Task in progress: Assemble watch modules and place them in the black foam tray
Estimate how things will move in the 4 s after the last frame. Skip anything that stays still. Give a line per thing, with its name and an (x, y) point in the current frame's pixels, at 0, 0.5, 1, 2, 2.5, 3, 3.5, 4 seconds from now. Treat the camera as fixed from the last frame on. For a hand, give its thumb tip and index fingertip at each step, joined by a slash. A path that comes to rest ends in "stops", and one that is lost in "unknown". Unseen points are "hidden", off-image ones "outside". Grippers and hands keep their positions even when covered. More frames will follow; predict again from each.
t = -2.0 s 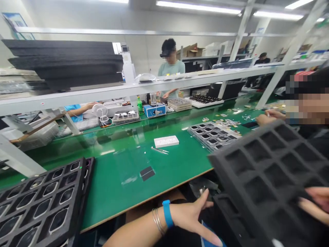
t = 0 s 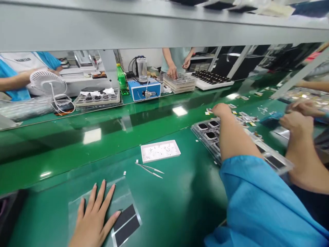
white watch module with yellow battery: (211, 111) (207, 111) (203, 112) (189, 117) (114, 228) (105, 235) (110, 231) (107, 233)
left hand: (113, 210)/(112, 187) (115, 209)/(114, 188) (113, 208)/(113, 188) (118, 200)/(115, 180) (117, 201)/(116, 170) (115, 206)/(114, 180) (122, 207)/(117, 185) (123, 207)/(117, 185)

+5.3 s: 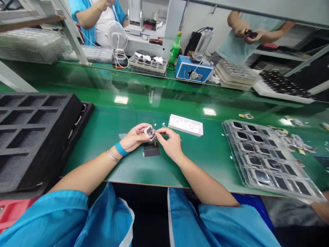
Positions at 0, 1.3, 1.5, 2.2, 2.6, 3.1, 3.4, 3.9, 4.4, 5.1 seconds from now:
white watch module with yellow battery: (150, 133) (150, 138) (143, 131) (145, 133) (145, 132) (146, 133) (148, 137) stops
left hand: (150, 137)/(150, 127) (154, 138)/(155, 134) (147, 131)/(148, 128) (148, 130)/(148, 127) (148, 130)/(149, 127) (149, 131)/(149, 128) (153, 135)/(153, 132) (153, 136)/(154, 134) (153, 138)/(156, 134) (148, 133)/(154, 130)
right hand: (156, 132)/(155, 133) (157, 132)/(155, 123) (154, 138)/(149, 134) (154, 139)/(152, 139) (153, 138)/(153, 139) (155, 136)/(156, 138) (152, 137)/(157, 137) (150, 139)/(154, 139) (154, 131)/(154, 133) (151, 135)/(147, 133)

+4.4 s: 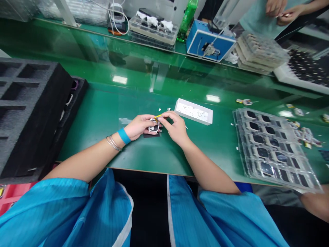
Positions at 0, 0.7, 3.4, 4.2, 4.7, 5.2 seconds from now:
white watch module with yellow battery: (247, 102) (247, 102) (241, 83) (234, 71) (173, 117) (167, 116)
left hand: (158, 125)/(160, 120) (152, 119)/(158, 115) unknown
right hand: (159, 117)/(159, 119) (156, 122)/(150, 119) (232, 86)/(235, 82) (214, 79)/(223, 63) (153, 120)/(153, 114) (153, 120)/(152, 119)

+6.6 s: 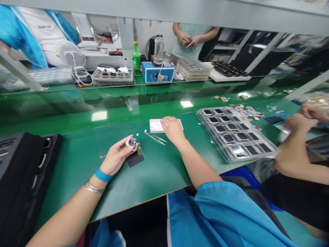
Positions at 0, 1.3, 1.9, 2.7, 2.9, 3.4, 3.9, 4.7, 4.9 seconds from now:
white watch module with yellow battery: (132, 143) (132, 146) (132, 145) (127, 146) (126, 145) (128, 149) (134, 154) (136, 153) (128, 150)
left hand: (134, 146)/(133, 136) (137, 149)/(133, 141) (135, 147)/(132, 137) (129, 150)/(125, 138) (127, 149)/(123, 138) (128, 152)/(126, 140) (133, 156)/(134, 143) (140, 153)/(139, 147) (133, 146)/(132, 143)
right hand: (160, 123)/(158, 125) (134, 144)/(132, 145) (133, 141)/(132, 141) (133, 146)/(135, 142) (131, 152)/(131, 141) (138, 142)/(139, 136) (136, 148)/(132, 143) (134, 146)/(130, 141) (137, 143)/(135, 140)

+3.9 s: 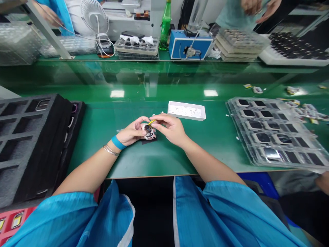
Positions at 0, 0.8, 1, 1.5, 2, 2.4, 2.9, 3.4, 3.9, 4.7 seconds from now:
white watch module with yellow battery: (149, 131) (150, 131) (143, 127) (142, 125) (140, 125) (143, 128) (144, 131) (144, 130) (148, 130) (146, 125)
left hand: (147, 133)/(150, 121) (154, 131)/(154, 126) (148, 124)/(147, 122) (145, 124)/(145, 120) (144, 123)/(146, 119) (147, 126)/(147, 122) (149, 128)/(150, 126) (149, 128)/(149, 125) (152, 134)/(154, 126) (149, 127)/(151, 119)
right hand: (152, 125)/(148, 120) (150, 124)/(146, 118) (152, 122)/(150, 119) (149, 130)/(149, 131) (148, 130)/(149, 131) (151, 126)/(154, 127) (147, 132)/(152, 125) (149, 131)/(149, 129) (150, 122)/(152, 123) (148, 130)/(147, 119)

